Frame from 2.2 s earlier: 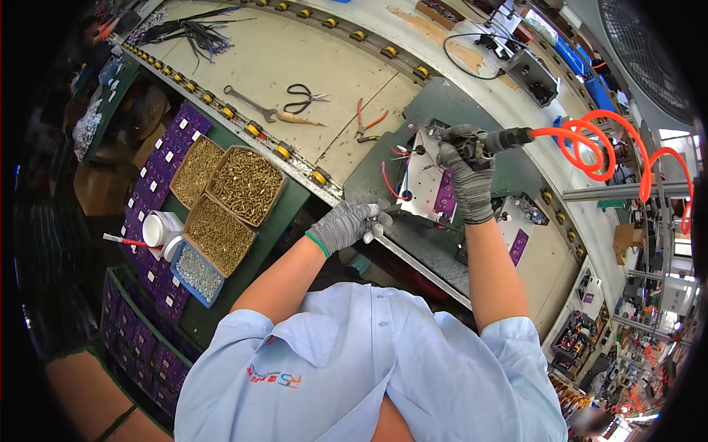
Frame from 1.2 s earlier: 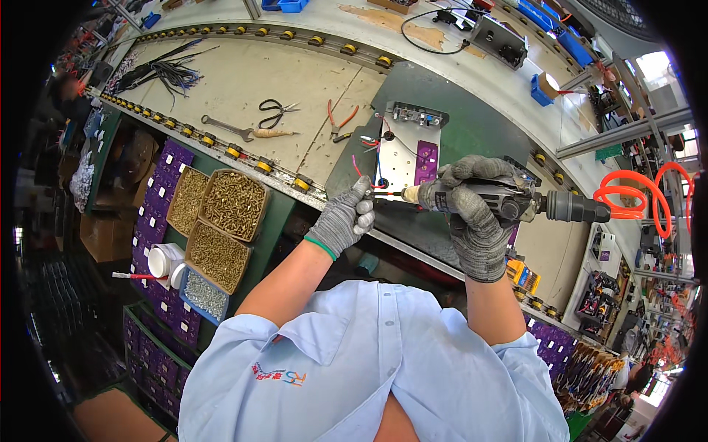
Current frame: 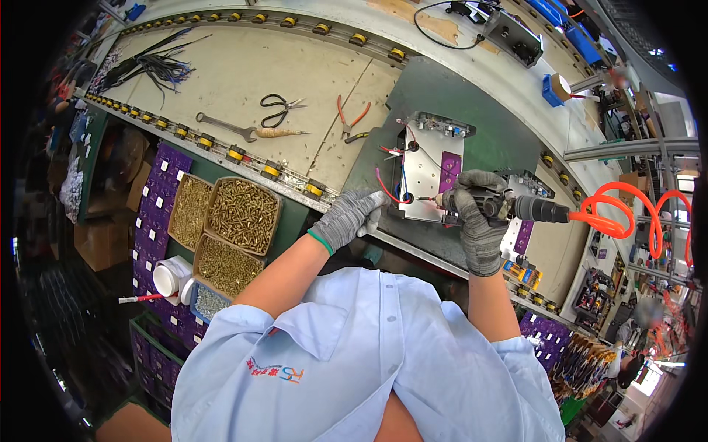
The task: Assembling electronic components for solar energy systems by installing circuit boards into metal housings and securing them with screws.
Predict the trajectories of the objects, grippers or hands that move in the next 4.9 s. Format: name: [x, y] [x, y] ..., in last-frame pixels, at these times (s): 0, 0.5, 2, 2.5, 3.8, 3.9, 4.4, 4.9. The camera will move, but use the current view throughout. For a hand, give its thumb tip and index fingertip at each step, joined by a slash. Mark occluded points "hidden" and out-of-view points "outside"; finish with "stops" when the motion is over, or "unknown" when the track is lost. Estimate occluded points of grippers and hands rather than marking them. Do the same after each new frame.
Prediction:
pneumatic screwdriver with orange coiled hose: [496, 206] [480, 224] [588, 309] [580, 238] [567, 214] [566, 211] [589, 261] [588, 297]
left hand: [380, 198]/[383, 209] [372, 186]/[375, 193] [491, 254]/[491, 268] [461, 253]/[460, 259] [499, 247]/[477, 251] [485, 235]/[477, 252] [464, 260]/[466, 252] [481, 247]/[482, 243]
right hand: [461, 192]/[470, 179] [431, 203]/[441, 194] [581, 307]/[594, 290] [567, 226]/[576, 217] [544, 208]/[553, 200] [543, 205]/[551, 197] [573, 251]/[583, 239] [580, 293]/[593, 276]

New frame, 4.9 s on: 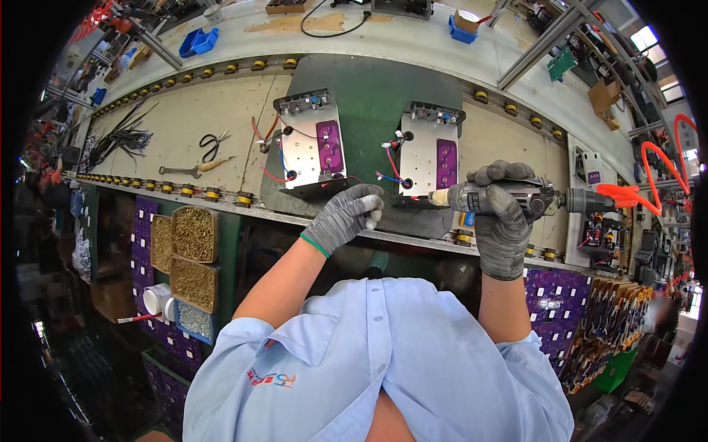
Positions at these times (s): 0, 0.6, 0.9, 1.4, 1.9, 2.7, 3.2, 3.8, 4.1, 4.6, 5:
pneumatic screwdriver with orange coiled hose: [518, 200] [514, 194] [520, 181] [493, 169] [480, 170] [479, 174] [471, 156] [535, 273] [487, 276] hidden hidden
left hand: [373, 196]/[382, 193] [375, 183]/[382, 201] [366, 174]/[355, 203] [124, 441]/[164, 433] [328, 166]/[317, 205] [272, 257]/[278, 253] [197, 320]/[198, 321] [184, 288]/[185, 292] [184, 292]/[185, 297] [219, 352]/[222, 358] [212, 366]/[218, 365]
right hand: [497, 197]/[513, 168] [487, 193]/[503, 164] [495, 175]/[508, 153] [466, 160]/[479, 146] [447, 166]/[461, 147] [446, 168]/[451, 158] [438, 157]/[443, 145] [525, 265]/[537, 258] [479, 278]/[492, 272] [487, 264]/[492, 259] [461, 268]/[461, 270]

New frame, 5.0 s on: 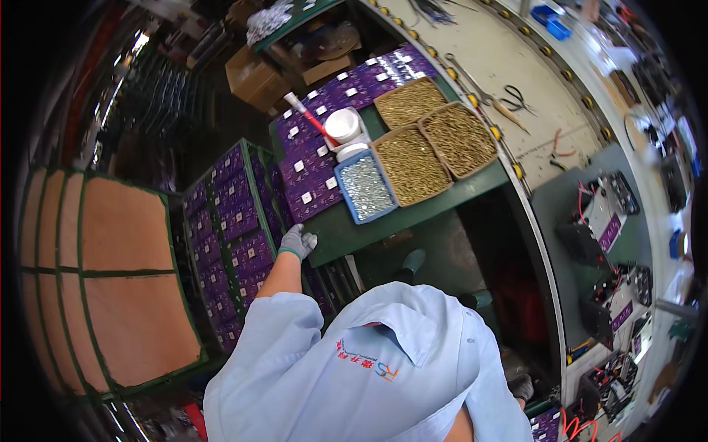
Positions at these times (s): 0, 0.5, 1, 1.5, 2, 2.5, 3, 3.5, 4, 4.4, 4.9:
purple circuit board: [329, 190] [310, 191] [409, 241] [559, 234] [602, 225] [614, 199] [608, 224] stops
purple circuit board: [301, 203] [296, 206] [426, 179] [589, 249] [615, 253] [644, 254] [627, 326] [641, 337] [625, 321] [618, 301] [617, 306]
left hand: [299, 224]/[304, 228] [289, 216]/[292, 218] [404, 147]/[414, 143] [536, 238]/[539, 237] [593, 250]/[594, 227] [607, 211]/[607, 200] [589, 225]/[598, 217] [586, 223]/[593, 212] [580, 223]/[575, 210] [517, 184]/[513, 174] [456, 145]/[458, 135]
right hand: [528, 370]/[524, 371] [491, 266]/[498, 256] [454, 157]/[429, 163] [598, 271]/[586, 243] [604, 265]/[615, 258] [635, 256]/[642, 259] [619, 325]/[623, 328] [634, 339]/[635, 341] [615, 313]/[630, 320] [611, 298]/[627, 303] [583, 328]/[587, 332]

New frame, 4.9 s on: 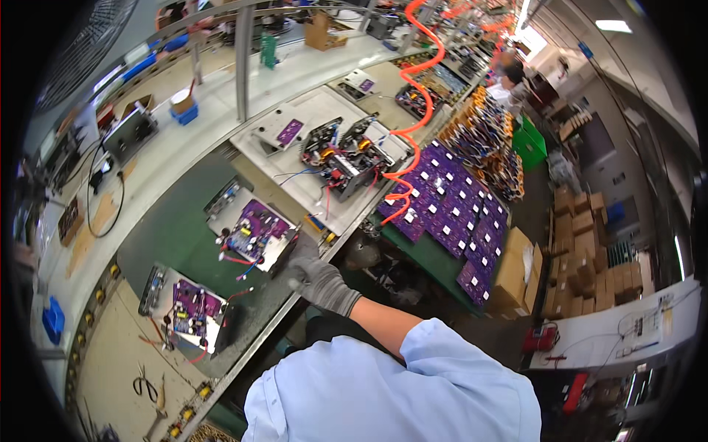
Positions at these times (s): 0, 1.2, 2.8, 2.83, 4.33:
pneumatic screwdriver with orange coiled hose: hidden [386, 229] [218, 245] [216, 245] [242, 229]
handful of brass screws: hidden hidden outside outside [192, 325]
left hand: [218, 439]/[208, 436] outside outside outside [185, 312]/[191, 310]
right hand: [295, 281]/[296, 266] [375, 230]/[378, 228] [206, 252]/[193, 243] [206, 252]/[192, 243] [208, 252]/[204, 228]

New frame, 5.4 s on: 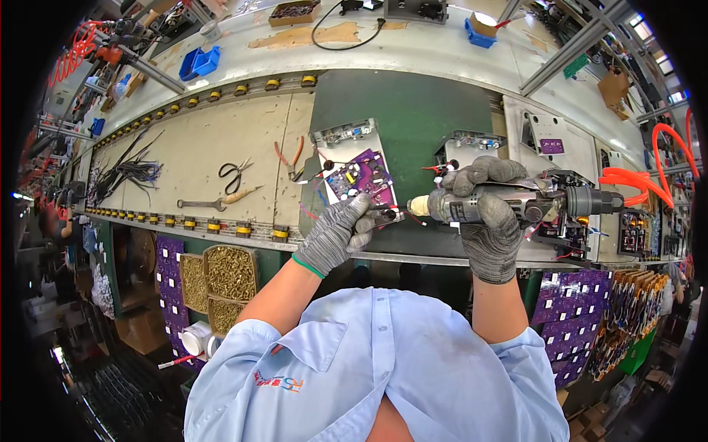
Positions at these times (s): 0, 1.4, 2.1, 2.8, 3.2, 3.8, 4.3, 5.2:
pneumatic screwdriver with orange coiled hose: [509, 206] [477, 205] [450, 193] [418, 179] [431, 195] [396, 211] [426, 212] [456, 161]
handful of brass screws: [361, 212] hidden hidden hidden [321, 208] [330, 212] [330, 215] hidden
left hand: [362, 195]/[369, 210] [350, 210]/[341, 186] [351, 211]/[344, 188] [352, 210]/[344, 192] [324, 184]/[338, 187] [311, 175]/[343, 187] [328, 199]/[344, 205] [329, 181]/[345, 202]
right hand: [494, 205]/[487, 168] [447, 195]/[456, 172] [416, 185]/[424, 165] [380, 183]/[383, 166] [385, 191]/[394, 164] [368, 216]/[377, 179] [400, 216]/[415, 177] [469, 157]/[471, 127]

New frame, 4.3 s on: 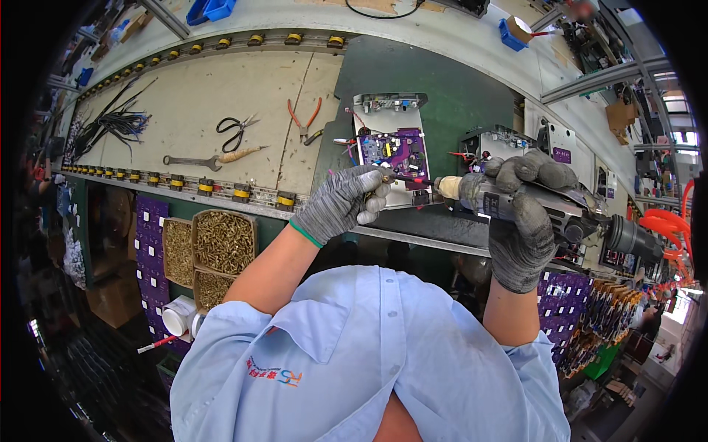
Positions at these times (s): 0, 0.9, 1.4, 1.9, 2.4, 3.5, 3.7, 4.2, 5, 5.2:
pneumatic screwdriver with orange coiled hose: [542, 208] [533, 161] [479, 154] [470, 150] [465, 156] [459, 152] [482, 140] [548, 144] [542, 142] [548, 146]
handful of brass screws: [374, 188] hidden hidden hidden hidden [339, 187] [350, 182] [382, 166] hidden hidden
left hand: [376, 170]/[390, 178] [373, 150]/[383, 175] [364, 146]/[366, 160] [366, 144]/[372, 154] [366, 145]/[372, 155] [344, 167]/[358, 167] [382, 163]/[386, 169] [391, 139]/[399, 155] [399, 130]/[405, 147] [399, 129]/[402, 145]
right hand: [519, 207]/[531, 172] [548, 161]/[549, 134] [451, 159]/[461, 135] [440, 148]/[451, 125] [422, 161]/[436, 141] [410, 154]/[419, 134] [429, 146]/[438, 123] [533, 139]/[535, 111] [516, 132]/[524, 107] [530, 138]/[536, 112]

